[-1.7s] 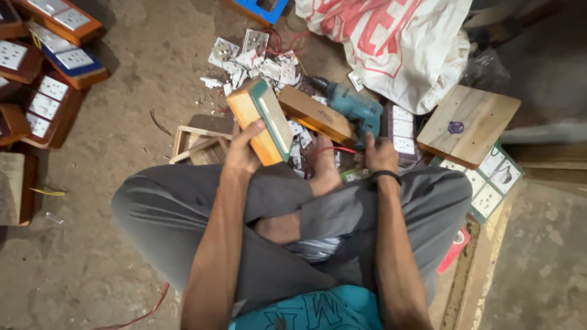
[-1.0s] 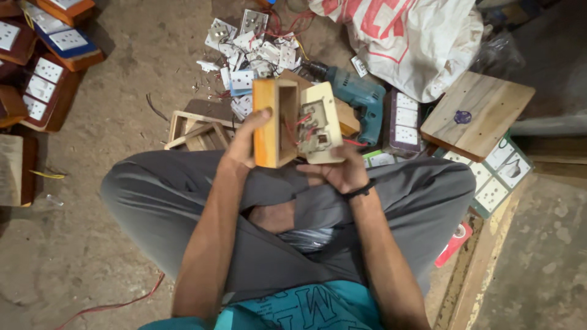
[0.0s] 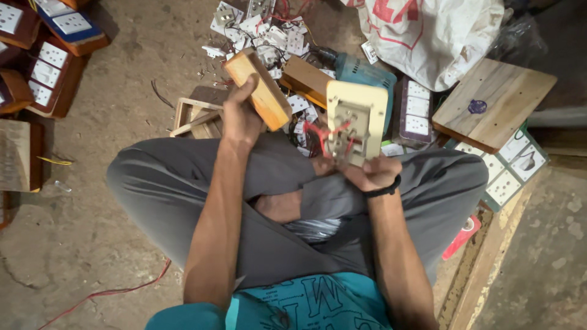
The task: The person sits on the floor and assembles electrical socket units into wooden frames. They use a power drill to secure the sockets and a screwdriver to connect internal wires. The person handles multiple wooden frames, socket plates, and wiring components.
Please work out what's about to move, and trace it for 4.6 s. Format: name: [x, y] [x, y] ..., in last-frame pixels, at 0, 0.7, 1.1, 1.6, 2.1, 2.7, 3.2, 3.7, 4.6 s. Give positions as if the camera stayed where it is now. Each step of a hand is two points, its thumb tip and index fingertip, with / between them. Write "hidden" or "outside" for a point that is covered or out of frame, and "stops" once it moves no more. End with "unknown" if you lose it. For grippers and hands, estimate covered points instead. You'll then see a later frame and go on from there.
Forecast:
small orange-sided wooden box: [259, 90] [268, 98] stops
teal and cream socket plate with red wires: [355, 124] [358, 119] [348, 127] [342, 129] [330, 117] [335, 116] [344, 115] [345, 112] [341, 117]
left hand: [250, 79]/[255, 66] [286, 104]/[283, 90] [316, 138]/[320, 117] [319, 135]/[321, 125] [324, 141]/[315, 127] [333, 151]/[326, 112] [341, 156]/[340, 122] [344, 152]/[339, 120] [329, 137]/[325, 115]
right hand: [369, 171]/[340, 111] [359, 141]/[336, 115] [346, 143]/[334, 135] [341, 147]/[342, 132] [329, 151]/[355, 107] [346, 138]/[353, 126] [367, 134]/[347, 117] [364, 146]/[345, 121] [333, 148]/[355, 123]

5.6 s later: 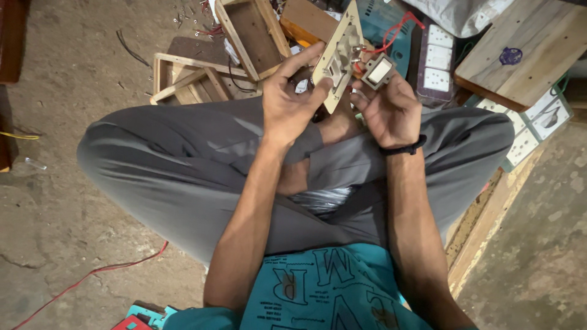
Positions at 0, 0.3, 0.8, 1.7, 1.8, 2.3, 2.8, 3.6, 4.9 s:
teal and cream socket plate with red wires: [339, 55] [339, 56] [338, 57] [344, 57] [344, 57] [344, 55] [336, 54] [342, 73] [331, 79]
small white rocker switch: [378, 71] [378, 70] [372, 70] [348, 74] [347, 74] [344, 70] [339, 75] [353, 81] [349, 82]
left hand: [329, 82]/[320, 46] [328, 81]/[319, 46] [325, 82]/[319, 48] [329, 88]/[326, 57] [330, 90]/[328, 58] [333, 94]/[330, 63] [334, 91]/[324, 56] [328, 75]/[307, 39] [320, 95]/[308, 58]
right hand: [395, 78]/[374, 58] [394, 77]/[373, 55] [392, 80]/[370, 55] [337, 93]/[362, 74] [339, 94]/[359, 74] [339, 93]/[353, 72] [325, 106]/[350, 62] [371, 101]/[357, 75] [369, 82]/[345, 81]

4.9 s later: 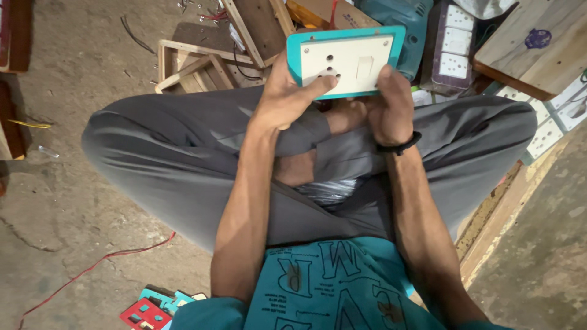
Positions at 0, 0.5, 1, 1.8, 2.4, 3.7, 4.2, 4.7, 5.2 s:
teal and cream socket plate with red wires: [346, 63] [337, 74] [327, 68] [322, 69] [334, 73] [282, 99] [296, 137] [334, 174] [329, 124]
small white rocker switch: [365, 68] [354, 78] [344, 70] [343, 64] hidden [285, 120] hidden hidden hidden
left hand: [333, 81]/[322, 40] [331, 86]/[320, 54] [324, 67]/[314, 44] [323, 66]/[318, 53] [335, 72]/[324, 56] [254, 88]/[262, 57] [321, 157]/[332, 108] [318, 169]/[370, 148] [290, 120]/[295, 73]
right hand: [388, 69]/[361, 66] [374, 82]/[360, 63] [356, 74]/[349, 57] [343, 73]/[344, 52] [358, 64]/[351, 54] [294, 168]/[309, 116] [305, 190]/[324, 156] [306, 181]/[346, 174] [312, 185]/[332, 151]

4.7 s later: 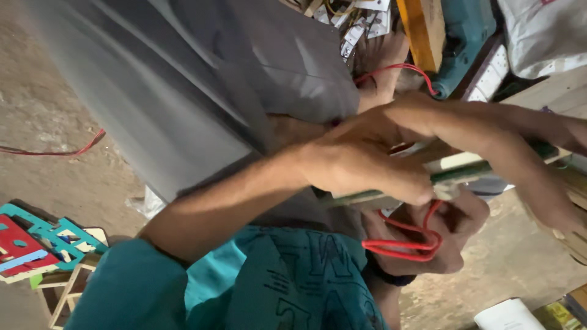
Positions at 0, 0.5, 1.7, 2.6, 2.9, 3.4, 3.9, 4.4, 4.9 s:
teal and cream socket plate with red wires: [440, 174] [463, 129] [395, 87] [418, 104] [416, 94] [507, 113] hidden hidden outside
teal power drill: [466, 32] [466, 32] [466, 32] [466, 32] [466, 32] [466, 32] [468, 22] [470, 16] [471, 13]
left hand: [429, 160]/[542, 174] [416, 100]/[455, 64] [404, 73]/[402, 46] [407, 116]/[424, 81] [412, 110]/[425, 67] [568, 111]/outside unknown
right hand: [381, 164]/[433, 180] [386, 171]/[428, 152] [387, 139]/[398, 120] [435, 149]/[417, 114] [431, 135]/[409, 118] [494, 137]/[465, 118] outside unknown

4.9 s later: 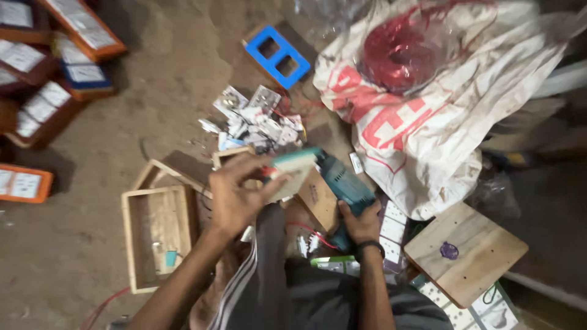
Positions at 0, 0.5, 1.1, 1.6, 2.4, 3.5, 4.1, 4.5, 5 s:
teal and cream socket plate with red wires: [292, 174] [294, 147] [307, 147] [314, 144] [308, 149] [310, 150] [301, 148] [294, 149] [296, 151]
teal power drill: [347, 185] [365, 199] [362, 215] [358, 216] [356, 218] [356, 221] [356, 220] [349, 220] [350, 219]
left hand: [283, 177]/[273, 155] [301, 137]/[292, 122] [318, 140]/[313, 126] [320, 146]/[319, 134] [315, 144]/[318, 132] [320, 144]/[322, 130] [309, 142]/[306, 127] [302, 141]/[296, 132] [303, 145]/[301, 130]
right hand: [340, 204]/[369, 197] [368, 224]/[360, 224] [358, 239]/[366, 222] [355, 240]/[376, 218] [353, 242]/[375, 221] [355, 241]/[376, 224] [354, 241]/[376, 222] [349, 240]/[371, 221] [351, 236]/[374, 218]

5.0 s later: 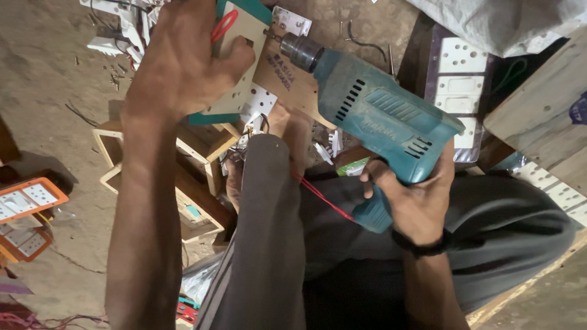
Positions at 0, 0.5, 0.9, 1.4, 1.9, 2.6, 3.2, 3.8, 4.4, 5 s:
teal and cream socket plate with red wires: [231, 60] [233, 59] [231, 58] [216, 54] [234, 37] [240, 39] [243, 38] [252, 42] [265, 37] [266, 44]
teal power drill: [382, 115] [380, 117] [382, 116] [364, 141] [362, 153] [356, 155] [358, 157] [378, 157] stops
left hand: [235, 44]/[218, 10] [239, 42]/[227, 14] [241, 45]/[229, 12] [236, 111]/[176, 61] [218, 70]/[190, 43] [222, 74]/[190, 41] [225, 70]/[195, 44] [240, 74]/[210, 47] [253, 77]/[227, 51] [251, 80]/[230, 55]
right hand: [374, 165]/[414, 121] [372, 165]/[408, 125] [375, 167]/[413, 124] [365, 197]/[407, 148] [362, 202]/[401, 160] [355, 199]/[394, 160] [359, 202]/[400, 165] [377, 213]/[418, 167] [369, 212]/[435, 177] [369, 217]/[439, 180]

